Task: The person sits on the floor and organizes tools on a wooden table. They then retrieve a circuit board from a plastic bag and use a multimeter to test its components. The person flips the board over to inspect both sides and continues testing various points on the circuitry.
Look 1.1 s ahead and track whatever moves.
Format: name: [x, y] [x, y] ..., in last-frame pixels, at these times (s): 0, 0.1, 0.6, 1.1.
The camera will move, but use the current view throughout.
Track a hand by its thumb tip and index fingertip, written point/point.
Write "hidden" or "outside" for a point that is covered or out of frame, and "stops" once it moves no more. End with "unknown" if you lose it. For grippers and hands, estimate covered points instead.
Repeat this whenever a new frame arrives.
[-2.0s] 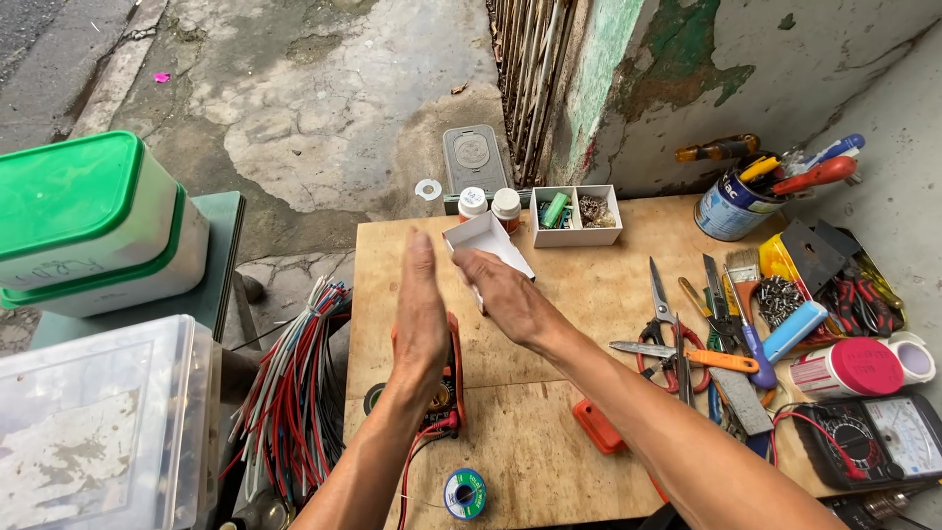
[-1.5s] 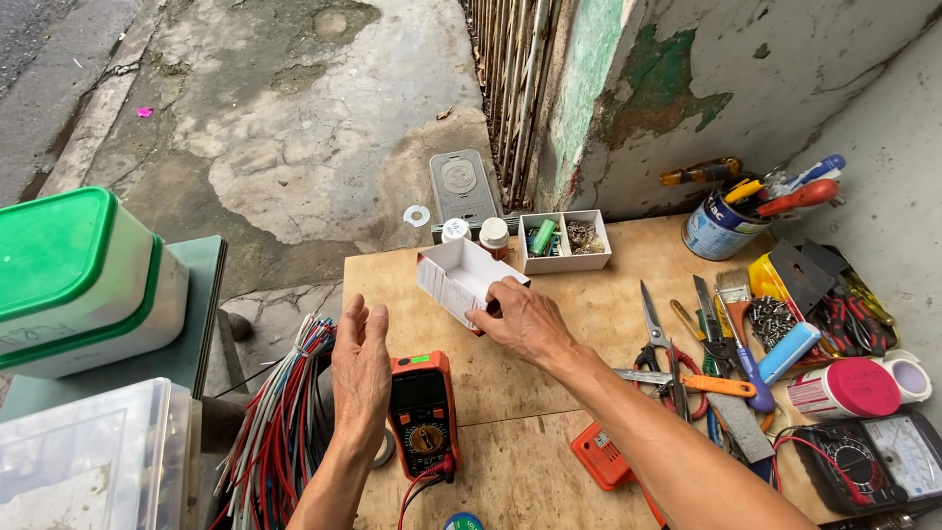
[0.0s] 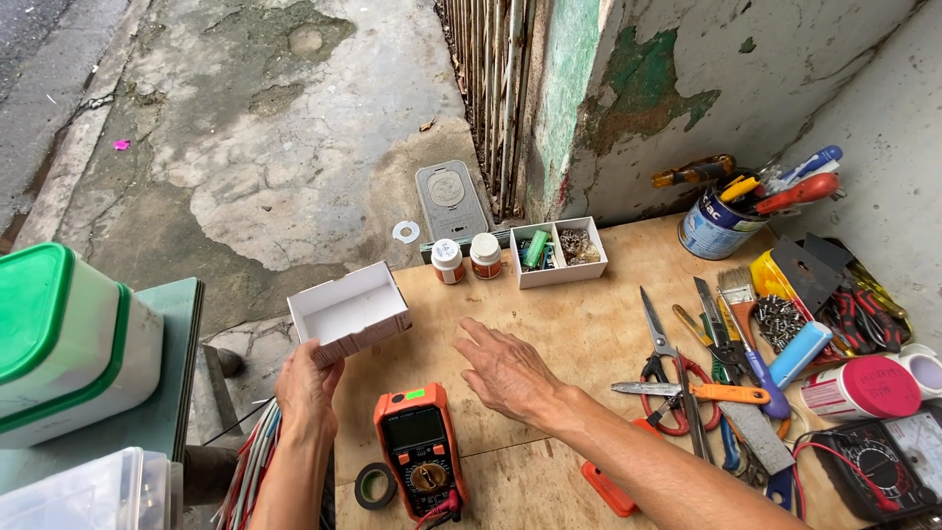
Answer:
orange digital multimeter: [421, 453] [421, 453] [421, 453] [395, 431]
black tape roll: [375, 484] [375, 484] [375, 484] [336, 479]
left hand: [315, 343]/[311, 347] [315, 342]/[313, 349] [329, 392]/[325, 383] [389, 476]/[349, 428]
right hand: [468, 374]/[458, 349] [481, 372]/[471, 348] [496, 381]/[490, 356] [398, 423]/[399, 382]

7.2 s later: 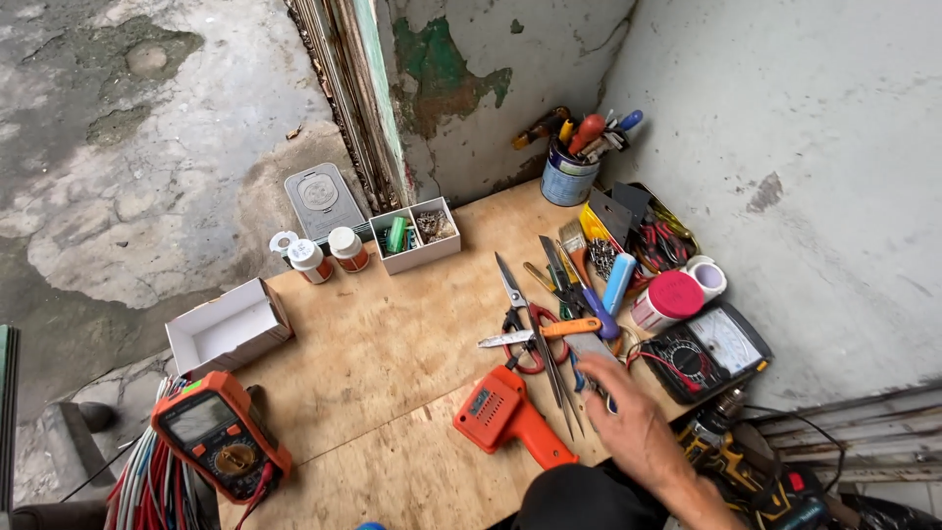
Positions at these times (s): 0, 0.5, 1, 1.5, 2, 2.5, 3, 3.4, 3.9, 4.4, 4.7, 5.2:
black analog multimeter with leads: [704, 353] [704, 353] [704, 353] [708, 345] [735, 374] [556, 177] [497, 226] [515, 225] [518, 198] [543, 202] [544, 209] [522, 208]
right hand: [581, 393]/[572, 372] [524, 436]/[533, 385] [667, 374]/[667, 373] [684, 355]/[683, 353] [701, 401]/[696, 380] [559, 214]/[561, 181] [514, 253]/[524, 243] [533, 245]/[543, 227] [482, 227]/[552, 176] [503, 214]/[584, 178] [507, 220]/[589, 182] [627, 469]/[618, 443]

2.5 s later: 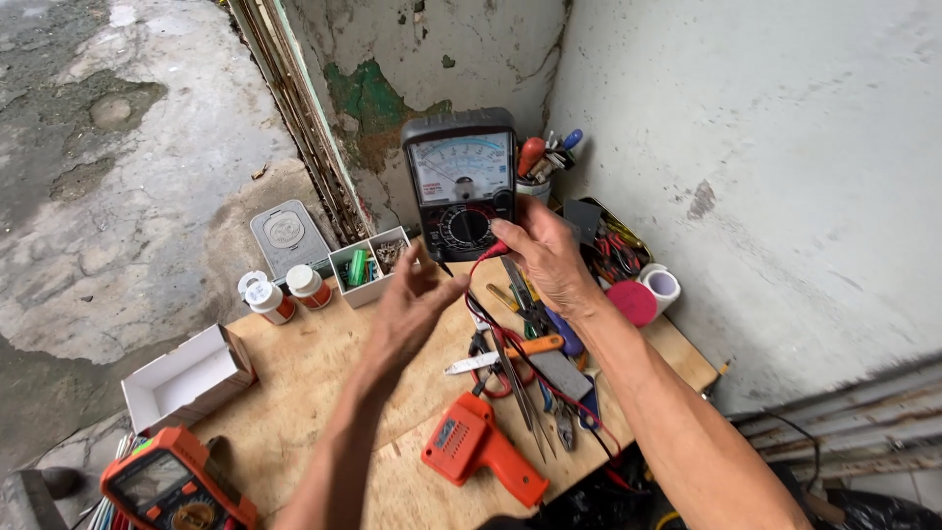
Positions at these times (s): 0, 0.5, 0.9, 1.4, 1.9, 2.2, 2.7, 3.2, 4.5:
black analog multimeter with leads: [464, 185] [451, 238] [471, 236] [466, 210] [490, 212] [490, 218] [459, 213] stops
left hand: [473, 283]/[423, 255] [479, 324]/[480, 324] [492, 300]/[494, 304] [504, 319]/[499, 313] [498, 322]/[491, 314] [513, 332]/[503, 325] [537, 348]/[548, 345] [530, 303]/[547, 312] [558, 392]/[550, 358]
right hand: [493, 220]/[495, 190] [476, 262]/[487, 253] [496, 254]/[505, 236] [441, 240]/[503, 187] [461, 226]/[533, 187] [463, 232]/[537, 190] [590, 458]/[584, 435] [650, 461]/[637, 486] [630, 416]/[612, 421]

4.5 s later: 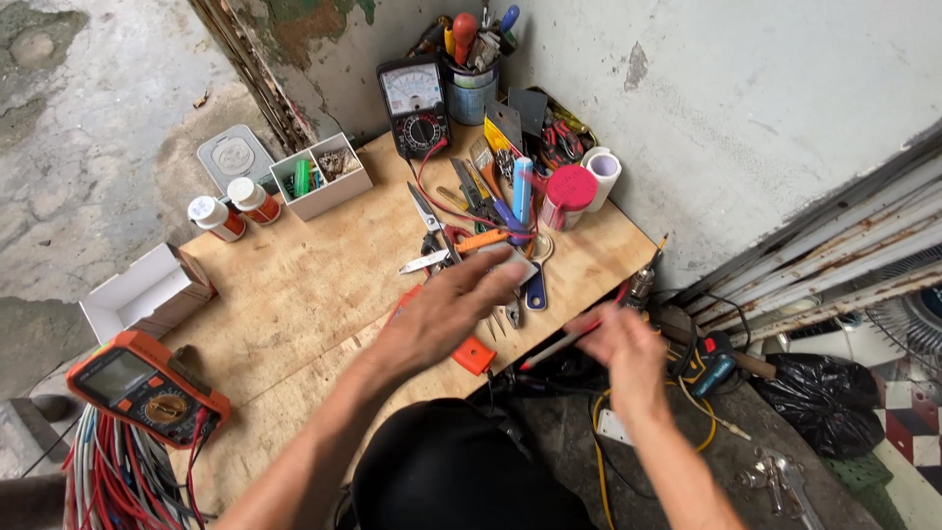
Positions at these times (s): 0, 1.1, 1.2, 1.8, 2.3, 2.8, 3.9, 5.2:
flat grey sharpening stone: [515, 266] [515, 266] [515, 266] [554, 185] [548, 127] [548, 127] [548, 127] hidden
orange-handled knife: [458, 249] [458, 249] [458, 249] [458, 249] [458, 249] [465, 221] [490, 208] hidden
long metal tweezers: [477, 295] [477, 295] [477, 295] [477, 295] [492, 253] [501, 227] [524, 248] hidden
purple-handled utility knife: [511, 222] [511, 222] [511, 222] [511, 222] [511, 222] [534, 219] [560, 214] hidden
orange soldering gun: [442, 330] [442, 330] [442, 330] [442, 330] [442, 330] [442, 330] [424, 316] hidden
left hand: [520, 275]/[517, 253] [370, 405]/[370, 382] [365, 399]/[364, 377] [362, 396]/[360, 373] [366, 395]/[364, 372] [349, 399]/[348, 377] [329, 401]/[329, 374] outside
right hand: [604, 310]/[587, 318] [622, 364]/[617, 353] [549, 318]/[549, 304] [577, 188]/[574, 211] [476, 307]/[464, 278] [518, 277]/[502, 246] [466, 352]/[480, 309] [231, 360]/[202, 330]

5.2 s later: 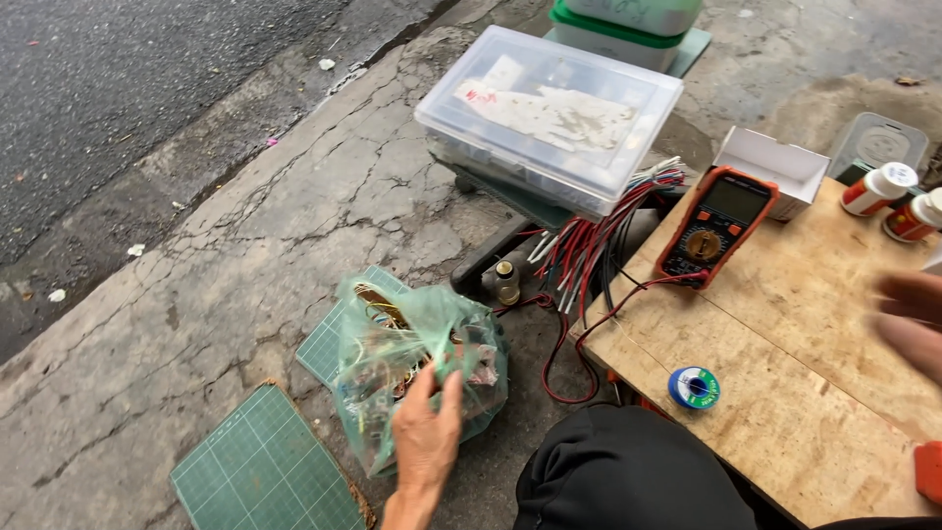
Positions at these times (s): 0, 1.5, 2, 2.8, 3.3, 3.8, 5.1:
green plastic bag of electronics: [419, 368] [362, 359] [404, 353] [368, 348] [378, 351] [397, 359] [386, 352]
left hand: [453, 382]/[451, 367] [408, 420]/[363, 388] [486, 448]/[488, 411] [417, 433]/[374, 412] [415, 434]/[359, 394] [379, 396]/[374, 383] [367, 383]/[342, 369]
right hand: [872, 319]/[882, 275] [492, 331]/[492, 319] [525, 336]/[512, 320] [433, 385]/[407, 387] [501, 354]/[477, 317] [701, 322]/[686, 277] [730, 348]/[715, 311]

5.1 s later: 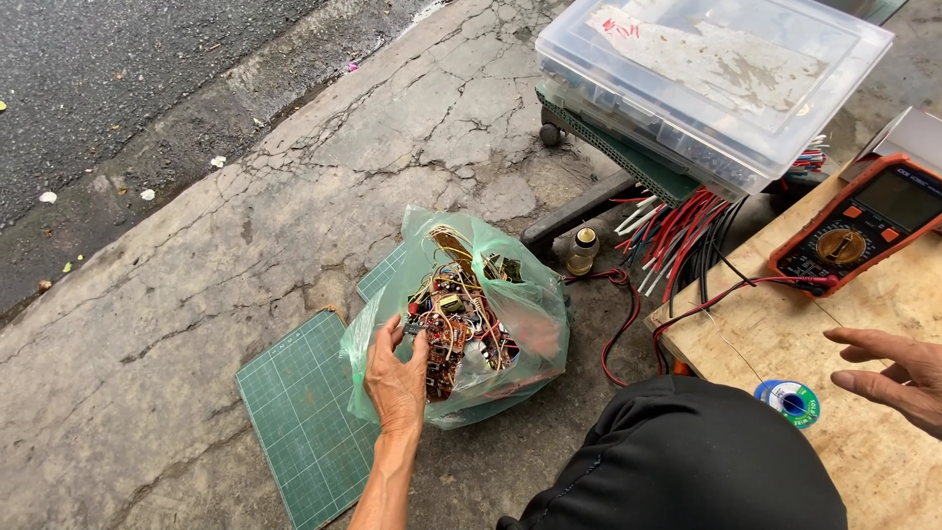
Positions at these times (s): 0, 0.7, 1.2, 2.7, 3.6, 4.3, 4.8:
green plastic bag of electronics: [459, 321] [466, 324] [485, 309] stops
green and brown circuit board with wires: [439, 353] [448, 355] [445, 356] outside outside outside outside
left hand: [421, 336]/[398, 317] [445, 284]/[439, 290] [471, 381]/[411, 355] [803, 183]/outside outside outside outside
right hand: [837, 377]/[826, 331] [841, 383]/[836, 337] [837, 383]/[831, 336] outside outside outside outside

